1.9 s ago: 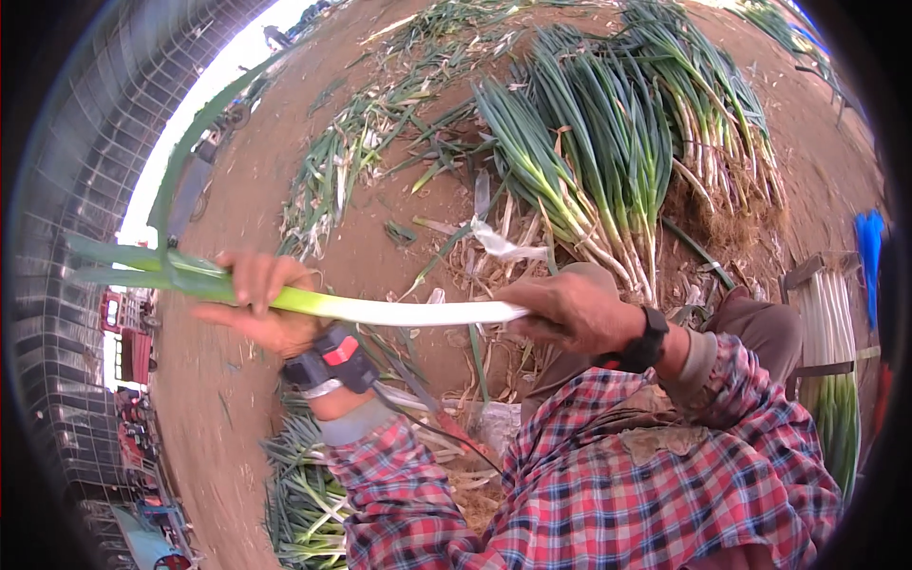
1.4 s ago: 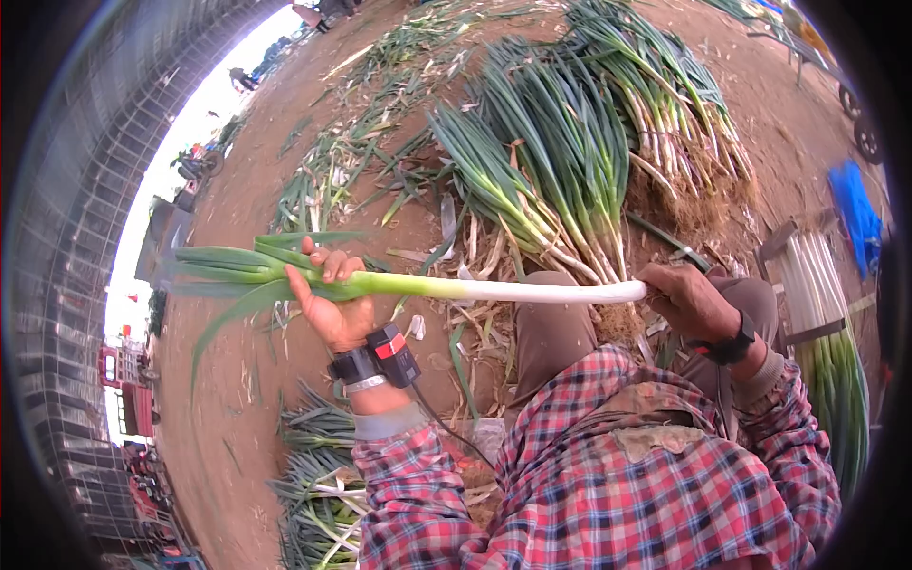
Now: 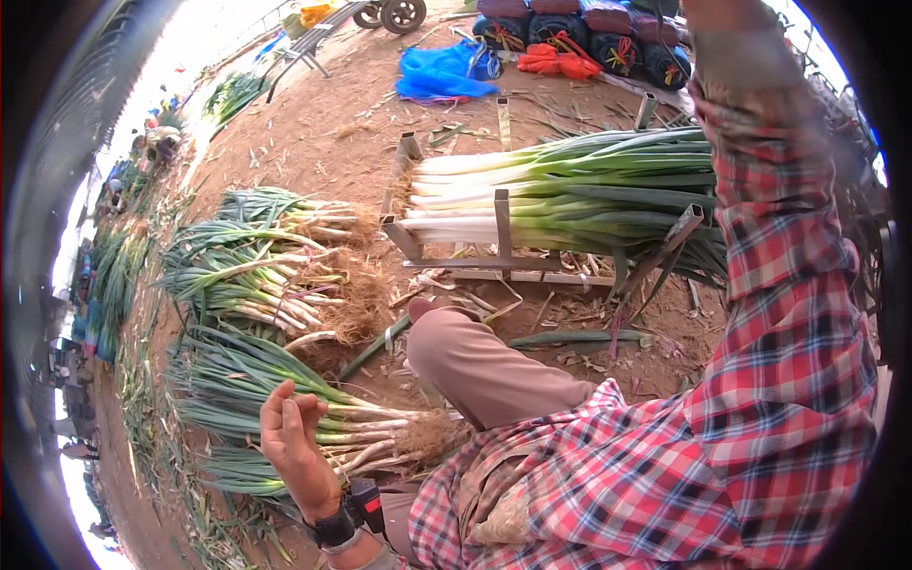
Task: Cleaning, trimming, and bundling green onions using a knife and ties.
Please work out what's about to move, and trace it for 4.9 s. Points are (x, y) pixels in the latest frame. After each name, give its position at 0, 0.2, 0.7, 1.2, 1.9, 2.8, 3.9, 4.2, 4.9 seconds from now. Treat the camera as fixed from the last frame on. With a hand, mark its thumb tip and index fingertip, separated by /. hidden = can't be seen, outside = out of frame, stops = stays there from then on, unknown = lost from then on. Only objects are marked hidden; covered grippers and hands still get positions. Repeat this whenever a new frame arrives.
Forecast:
green onion: hidden (510, 54) (540, 159) (501, 182) hidden hidden hidden hidden hidden
thick green onion: hidden hidden hidden hidden (321, 441) (289, 464) (233, 482) (261, 493) (264, 481)
left hand: (284, 403)/(288, 385) (312, 417)/(316, 407) (352, 452)/(356, 450) (375, 476)/(374, 468) (268, 535)/(266, 520) (286, 474)/(297, 462) (232, 500)/(235, 468) (268, 494)/(264, 478) (242, 474)/(243, 464)

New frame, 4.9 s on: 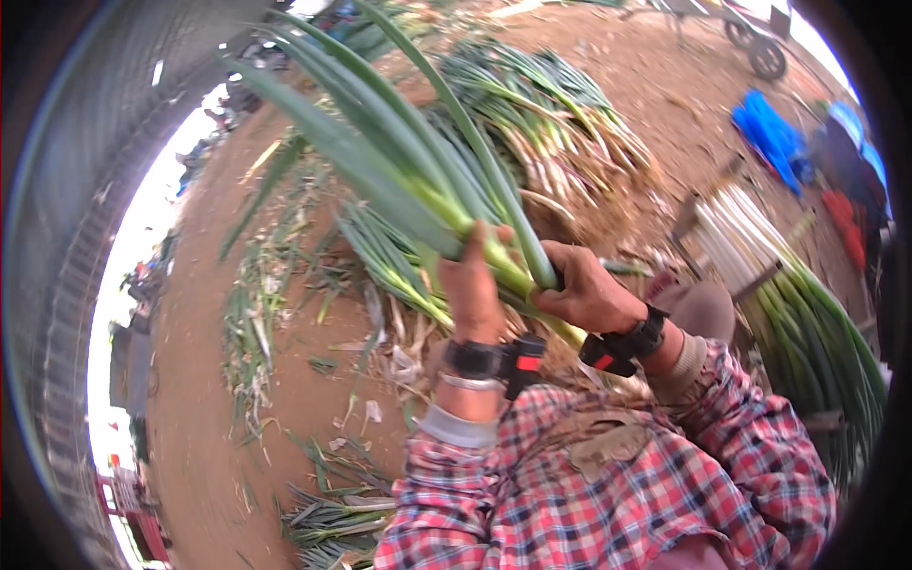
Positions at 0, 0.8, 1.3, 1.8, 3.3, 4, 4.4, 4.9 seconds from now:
thick green onion: (477, 245) (494, 223) (535, 216) (549, 218) (468, 222) (369, 257) (390, 269) (372, 285)
left hand: (467, 221)/(464, 218) (515, 275)/(513, 270) (546, 280)/(543, 263) (557, 281)/(554, 273) (436, 210)/(492, 224) (305, 237)/(360, 208) (344, 252)/(393, 246) (317, 256)/(372, 232)
right hand: (540, 302)/(534, 277) (539, 324)/(540, 299) (558, 319)/(558, 299) (568, 321)/(578, 302) (540, 303)/(519, 283) (470, 342)/(462, 315) (450, 358)/(452, 341) (519, 397)/(521, 387)

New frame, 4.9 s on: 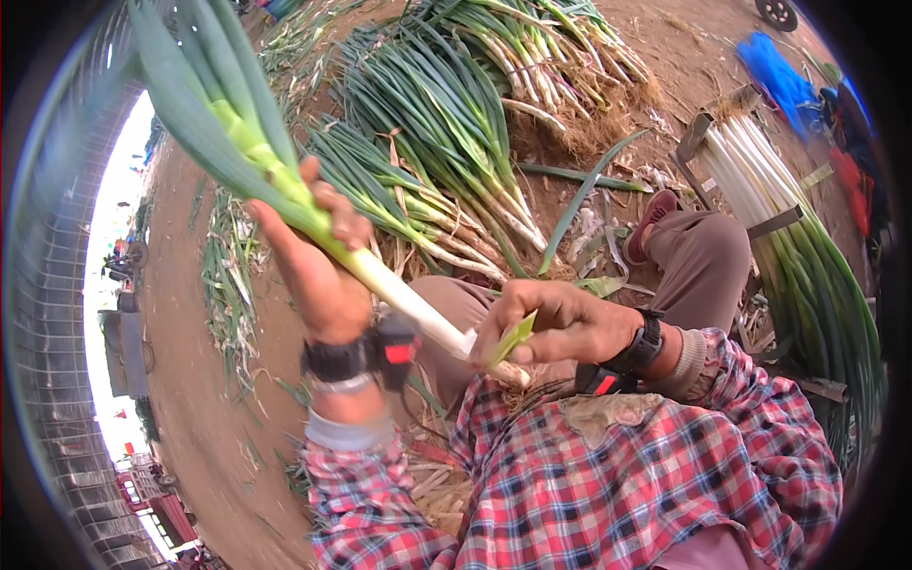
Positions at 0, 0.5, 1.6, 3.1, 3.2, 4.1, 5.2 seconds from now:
thick green onion: (321, 228) (178, 252) (110, 270) (854, 234) (851, 233) (827, 225) (825, 234)
left hand: (246, 208)/(315, 162) (108, 253)/(140, 223) (108, 261)/(100, 246) (693, 23)/(694, 11) (703, 43)/(703, 31) (754, 168)/(754, 144) (741, 172)/(752, 153)
right hand: (513, 353)/(515, 340) (581, 290)/(575, 260) (590, 271)/(568, 248) (861, 260)/(861, 248) (858, 259)/(857, 247) (822, 252)/(825, 247) (814, 240)/(821, 243)

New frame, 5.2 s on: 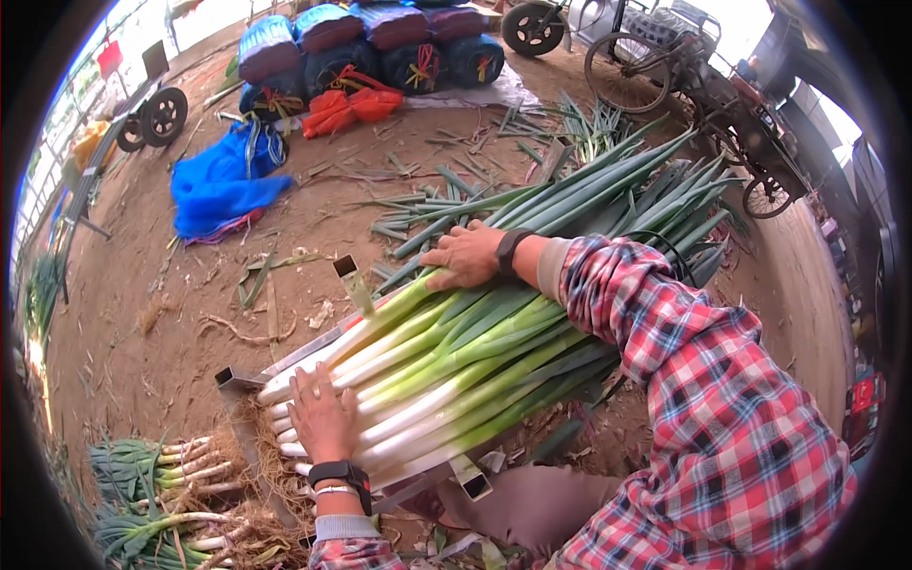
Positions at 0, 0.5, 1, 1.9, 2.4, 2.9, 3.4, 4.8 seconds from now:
thick green onion: (435, 281) (426, 295) (413, 297) (370, 366) hidden hidden hidden hidden
left hand: (347, 395)/(318, 365) (342, 395)/(312, 366) (347, 391)/(315, 362) outside outside outside unknown
right hand: (435, 290)/(430, 258) (540, 222)/(556, 190) (441, 305)/(422, 277) (400, 346)/(368, 320) outside outside outside unknown

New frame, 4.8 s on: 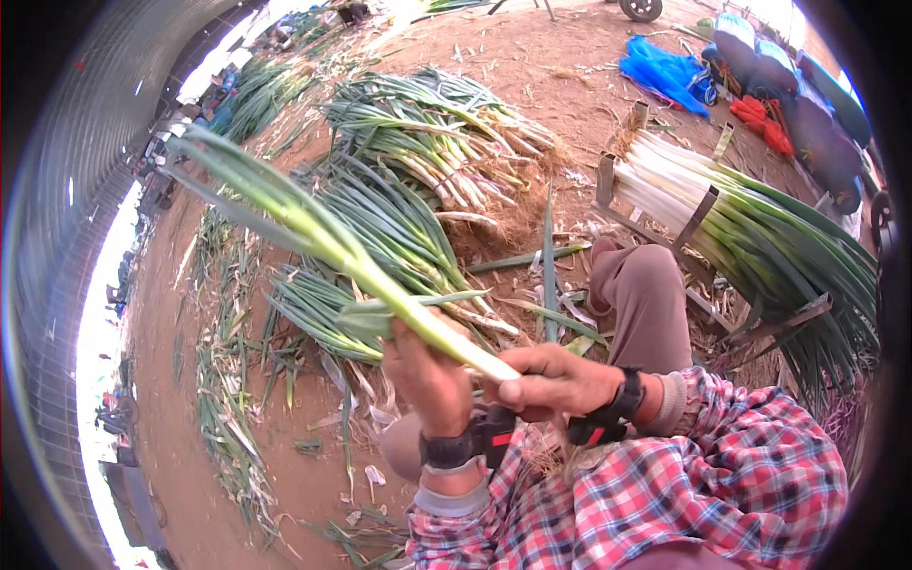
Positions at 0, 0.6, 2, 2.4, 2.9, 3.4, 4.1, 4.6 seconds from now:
slender green onion: (392, 295) (526, 188) (434, 243) (420, 257) (276, 312) (346, 333) (363, 334) (292, 368)
left hand: (408, 318)/(431, 316) (470, 215)/(506, 199) (418, 232)/(403, 200) (404, 225)/(388, 196) (219, 288)/(228, 258) (243, 325)/(279, 246) (278, 320)/(328, 252) (188, 343)/(222, 294)
right hand: (505, 386)/(490, 396) (579, 344)/(555, 354) (508, 332)/(506, 314) (533, 331)/(530, 313) (629, 360)/(621, 349) (463, 376)/(463, 359) (467, 357)/(474, 351) (549, 338)/(560, 339)

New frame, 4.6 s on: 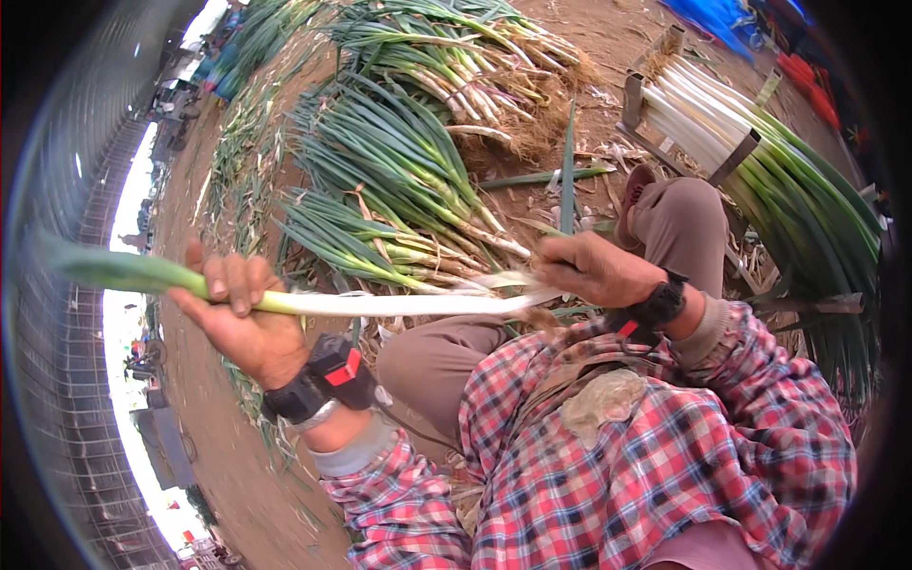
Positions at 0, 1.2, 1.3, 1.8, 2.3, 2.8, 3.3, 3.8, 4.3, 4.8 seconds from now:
slender green onion: (271, 301) (304, 306) (306, 307) (328, 296) (329, 289) (271, 346) (301, 337) (303, 336) (304, 355) (280, 402)
left hand: (167, 294)/(192, 241) (239, 302)/(235, 267) (241, 304)/(238, 266) (258, 291)/(251, 248) (256, 289)/(262, 235) (202, 344)/(199, 303) (218, 339)/(217, 286) (230, 334)/(218, 283) (240, 348)/(227, 309) (219, 409)/(210, 382)
right hand: (549, 268)/(562, 271) (444, 308)/(451, 298) (446, 310)/(453, 299) (462, 306)/(466, 292) (476, 271)/(478, 276) (571, 255)/(564, 239) (448, 351)/(450, 335) (446, 346)/(445, 327) (433, 364)/(432, 350) (524, 320)/(527, 307)

